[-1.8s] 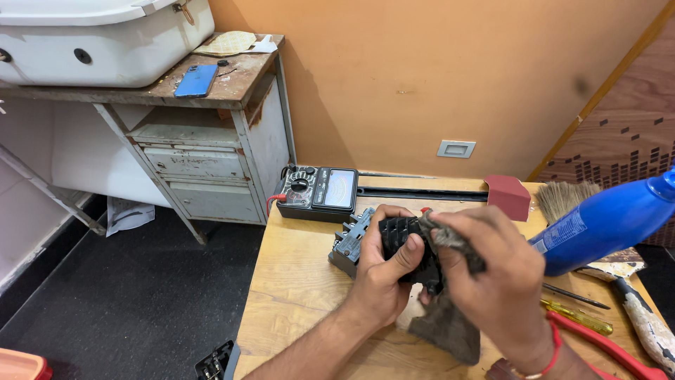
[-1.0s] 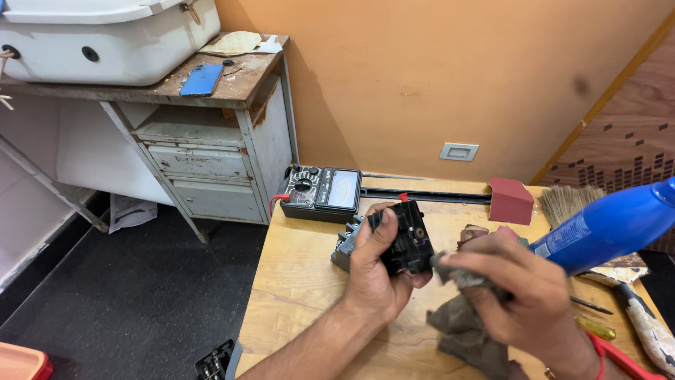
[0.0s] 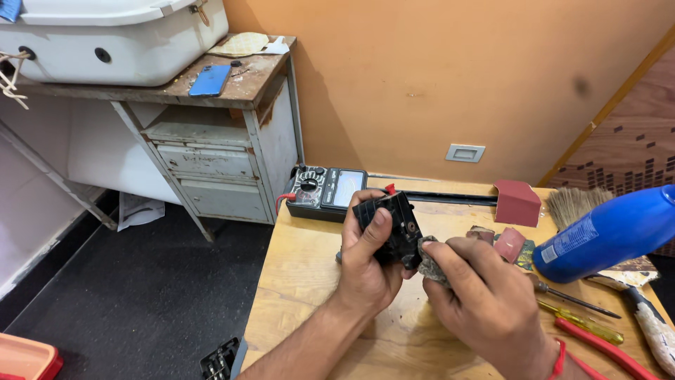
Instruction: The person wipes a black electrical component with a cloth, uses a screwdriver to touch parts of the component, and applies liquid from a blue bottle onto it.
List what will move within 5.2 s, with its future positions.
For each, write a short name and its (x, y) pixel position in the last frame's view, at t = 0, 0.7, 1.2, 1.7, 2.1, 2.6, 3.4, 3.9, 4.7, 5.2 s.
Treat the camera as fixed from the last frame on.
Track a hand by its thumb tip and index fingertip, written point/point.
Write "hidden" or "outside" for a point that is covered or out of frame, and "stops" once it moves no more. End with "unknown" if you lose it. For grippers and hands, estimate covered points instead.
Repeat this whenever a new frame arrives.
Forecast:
black electrical component: (392, 229) (402, 231) (397, 233) (407, 235) (400, 232) (404, 234) (413, 236) (408, 237) (404, 223) (392, 219)
gray-brown cloth: (433, 270) (438, 316) (447, 312) (451, 318) (436, 292) (430, 290) (456, 296) (432, 256) (439, 310) (409, 303)
left hand: (375, 210)/(383, 198) (384, 213)/(388, 203) (375, 207)/(389, 202) (396, 215)/(398, 206) (390, 213)/(397, 203) (395, 216)/(401, 204) (383, 200)/(403, 208) (376, 210)/(393, 215) (358, 205)/(384, 202) (353, 207)/(371, 198)
right hand: (432, 272)/(432, 244) (444, 270)/(445, 258) (447, 277)/(440, 254) (453, 272)/(451, 257) (440, 268)/(428, 244) (436, 266)/(426, 245) (484, 249)/(482, 232) (445, 266)/(437, 245) (440, 295)/(426, 278) (409, 275)/(400, 251)

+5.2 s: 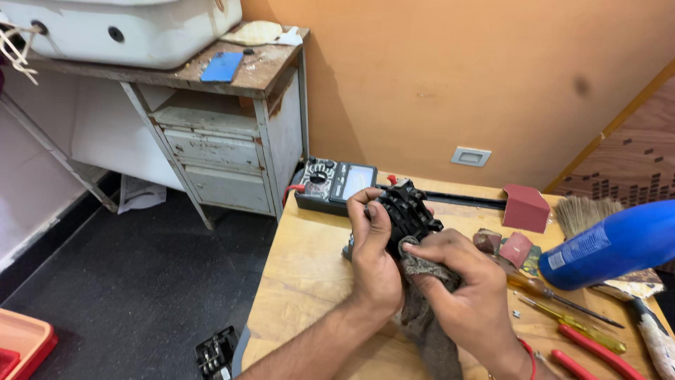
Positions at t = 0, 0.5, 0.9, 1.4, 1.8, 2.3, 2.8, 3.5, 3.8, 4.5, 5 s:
black electrical component: (406, 216) (408, 214) (411, 217) (418, 219) (416, 235) (427, 234) (438, 241) (440, 247) stops
gray-brown cloth: (424, 301) (426, 265) (482, 294) (441, 282) stops
blue plastic bottle: (611, 244) (611, 244) (611, 244) (611, 244) (611, 244) (596, 229) (473, 220) (455, 219) (446, 220) (430, 218) (484, 224)
left hand: (368, 202)/(385, 194) (360, 205)/(389, 194) (362, 202)/(390, 192) (363, 198)/(406, 177) (362, 202)/(423, 197) (373, 209)/(417, 200) (394, 217)/(421, 199) (396, 221)/(428, 205) (395, 222)/(430, 208) (391, 218)/(433, 207) (384, 214)/(432, 204)
right hand: (418, 274)/(411, 249) (427, 257)/(421, 232) (506, 225)/(501, 211) (478, 213)/(510, 161) (609, 253)/(631, 232) (570, 250)/(626, 225) (504, 270)/(501, 203) (506, 276)/(483, 203) (503, 274)/(479, 203) (510, 263)/(497, 190) (529, 271)/(518, 201)

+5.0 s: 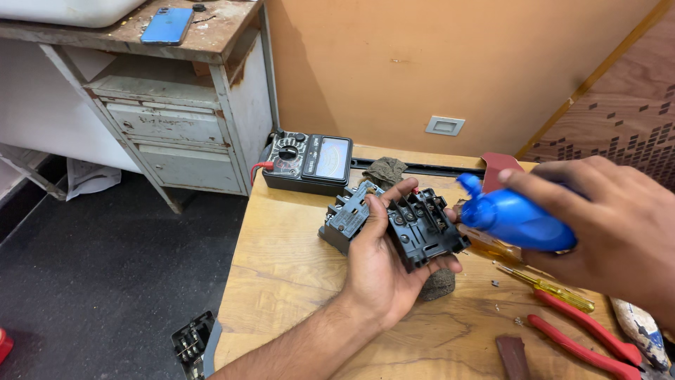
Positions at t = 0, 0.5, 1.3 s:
black electrical component: (425, 228) (427, 233) (438, 239)
left hand: (363, 196)/(414, 182) (365, 194)/(424, 185) (382, 194)/(439, 196)
right hand: (515, 250)/(506, 176) (501, 255)/(498, 186) (507, 251)/(512, 171)

